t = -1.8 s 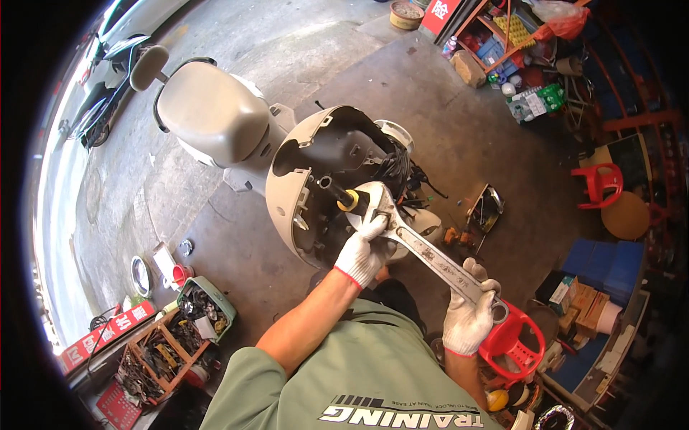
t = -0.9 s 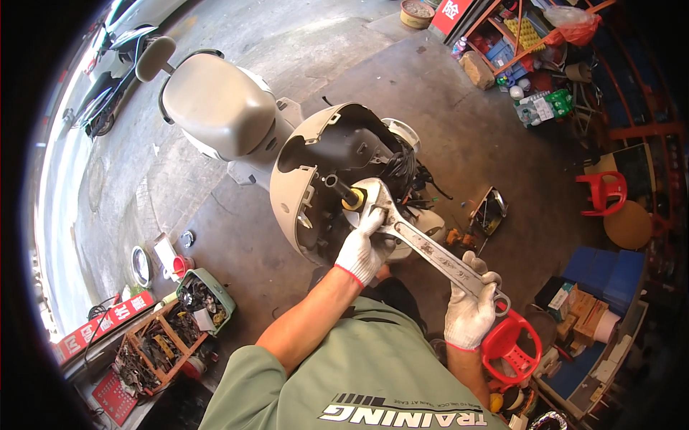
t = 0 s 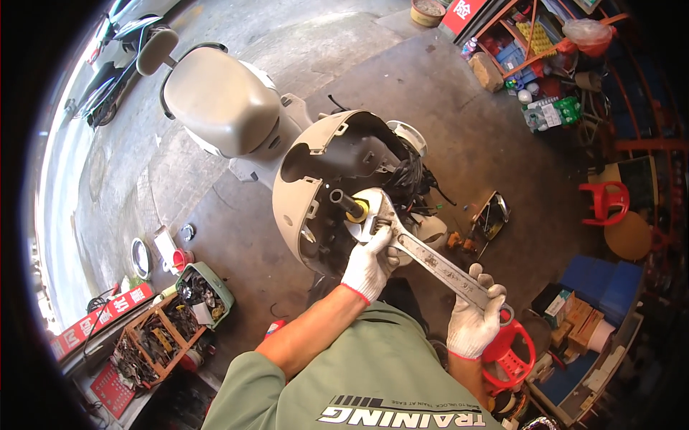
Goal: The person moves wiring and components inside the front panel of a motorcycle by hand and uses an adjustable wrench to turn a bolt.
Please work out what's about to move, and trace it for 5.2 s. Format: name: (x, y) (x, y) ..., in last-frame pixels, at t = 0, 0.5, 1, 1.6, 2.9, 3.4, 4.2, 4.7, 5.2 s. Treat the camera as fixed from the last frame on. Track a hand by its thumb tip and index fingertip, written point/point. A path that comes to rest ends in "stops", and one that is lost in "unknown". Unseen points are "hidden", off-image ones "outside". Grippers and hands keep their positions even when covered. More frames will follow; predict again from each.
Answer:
large silver adjustable wrench: (428, 258) (426, 264) (434, 252) (425, 255) (378, 122) (410, 69) (452, 241) (450, 240) (448, 245)
left hand: (384, 226)/(390, 226) (381, 228)/(385, 227) (379, 222)/(386, 227) (375, 223)/(383, 228) (360, 252)/(358, 239) (358, 249)/(354, 232) (388, 228)/(398, 230) (385, 225)/(395, 227) (381, 225)/(391, 227)
right hand: (507, 297)/(493, 292) (497, 306)/(486, 300) (520, 278)/(502, 279) (509, 290)/(491, 290) (367, 40)/(368, 53) outside (551, 259)/(532, 260) (541, 264)/(525, 267) (537, 271)/(522, 270)

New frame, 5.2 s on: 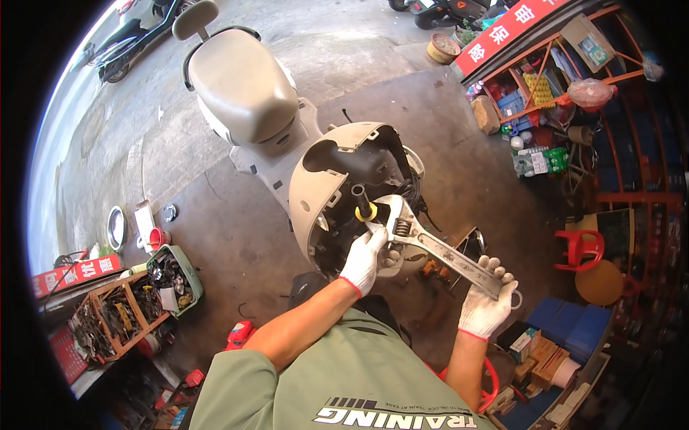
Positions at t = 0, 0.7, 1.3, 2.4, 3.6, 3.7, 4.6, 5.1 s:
large silver adjustable wrench: (444, 254) (452, 220) (450, 238) (451, 231) (513, 199) (508, 231) (466, 319) (431, 335)
left hand: (384, 229)/(391, 233) (389, 223)/(398, 225) (394, 225)/(408, 228) (403, 218)/(408, 219) (379, 226)/(373, 204) (374, 221)/(367, 208) (363, 205)/(352, 192) (353, 199)/(337, 184)
right hand: (520, 284)/(507, 281) (527, 219)/(517, 221) (526, 250)/(515, 252) (526, 236)/(516, 238) (569, 175)/(558, 180) (562, 208)/(551, 213) (468, 313)/(463, 316) (428, 329)/(425, 334)

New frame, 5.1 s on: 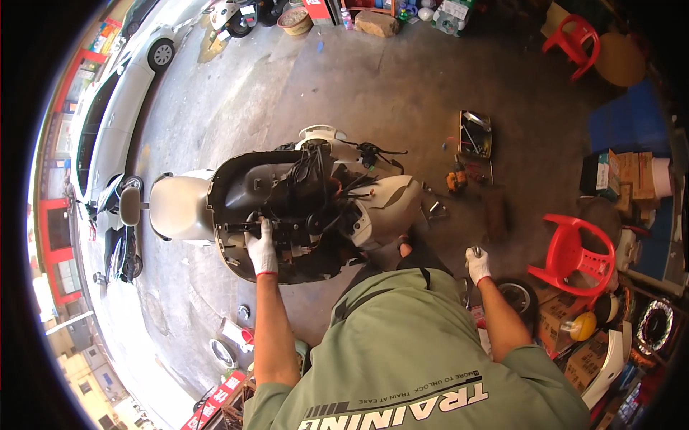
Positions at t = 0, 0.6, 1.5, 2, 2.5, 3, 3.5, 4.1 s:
large silver adjustable wrench: (475, 253) (465, 239) (465, 247) (462, 248) stops
right hand: (468, 248)/(468, 256) (457, 235)/(458, 244) (455, 245)/(456, 253) (452, 245)/(453, 253) stops

